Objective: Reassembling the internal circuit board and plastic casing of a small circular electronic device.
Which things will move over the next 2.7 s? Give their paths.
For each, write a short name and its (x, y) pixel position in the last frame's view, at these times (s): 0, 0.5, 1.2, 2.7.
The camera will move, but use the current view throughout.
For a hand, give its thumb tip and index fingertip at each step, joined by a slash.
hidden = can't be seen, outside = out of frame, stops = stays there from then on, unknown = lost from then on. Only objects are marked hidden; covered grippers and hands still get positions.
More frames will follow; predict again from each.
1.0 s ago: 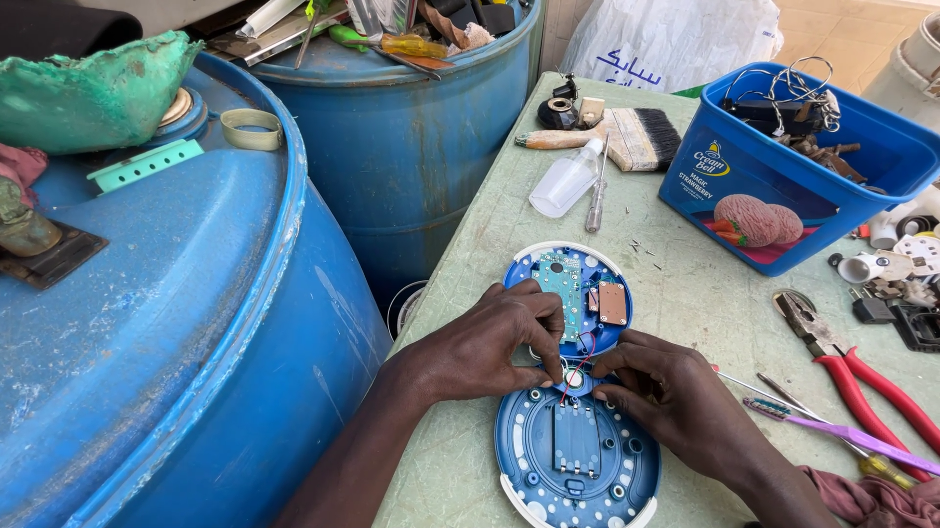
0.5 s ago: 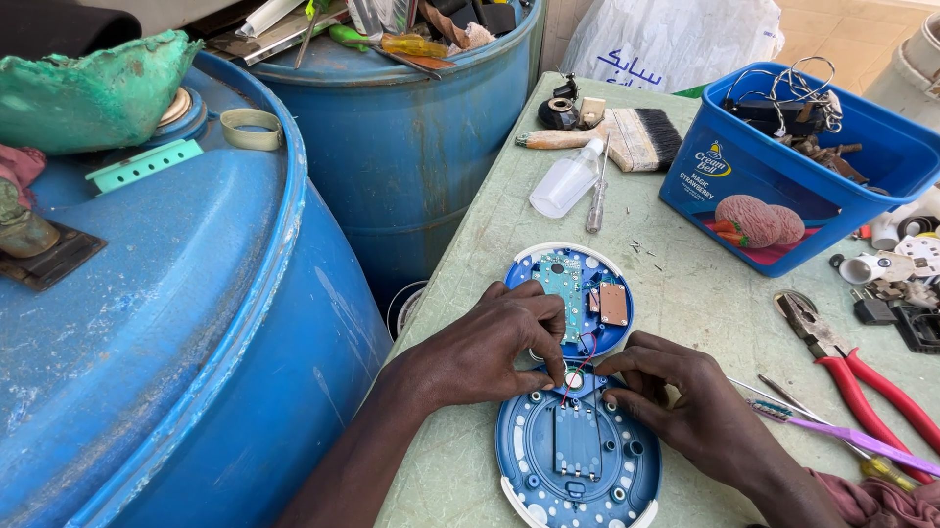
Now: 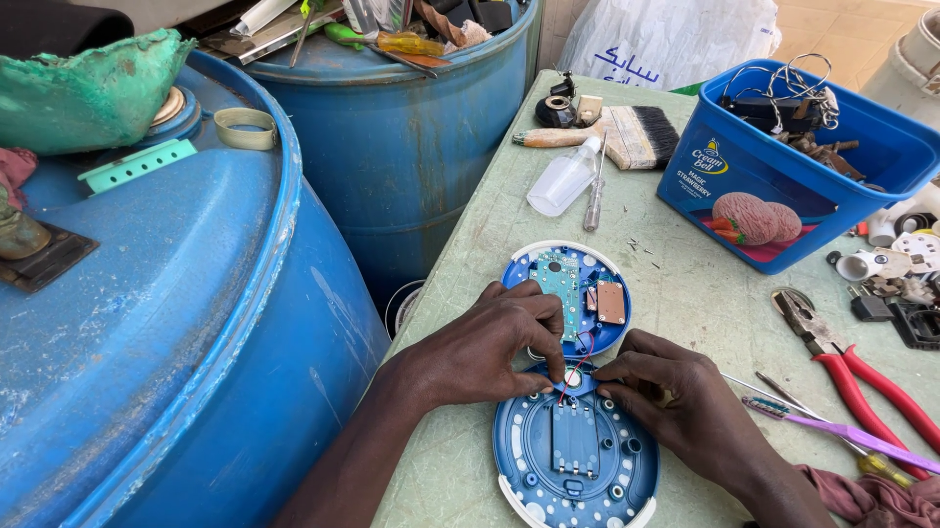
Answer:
small curved blue plastic bracket: (576, 387) (572, 387) (604, 367) (640, 345)
left hand: (554, 394)/(562, 388) (549, 392)/(547, 381) (538, 353)/(538, 353) (615, 360)/(609, 331)
right hand: (600, 391)/(582, 381) (597, 392)/(588, 380) (606, 381)/(588, 365) (644, 353)/(641, 349)

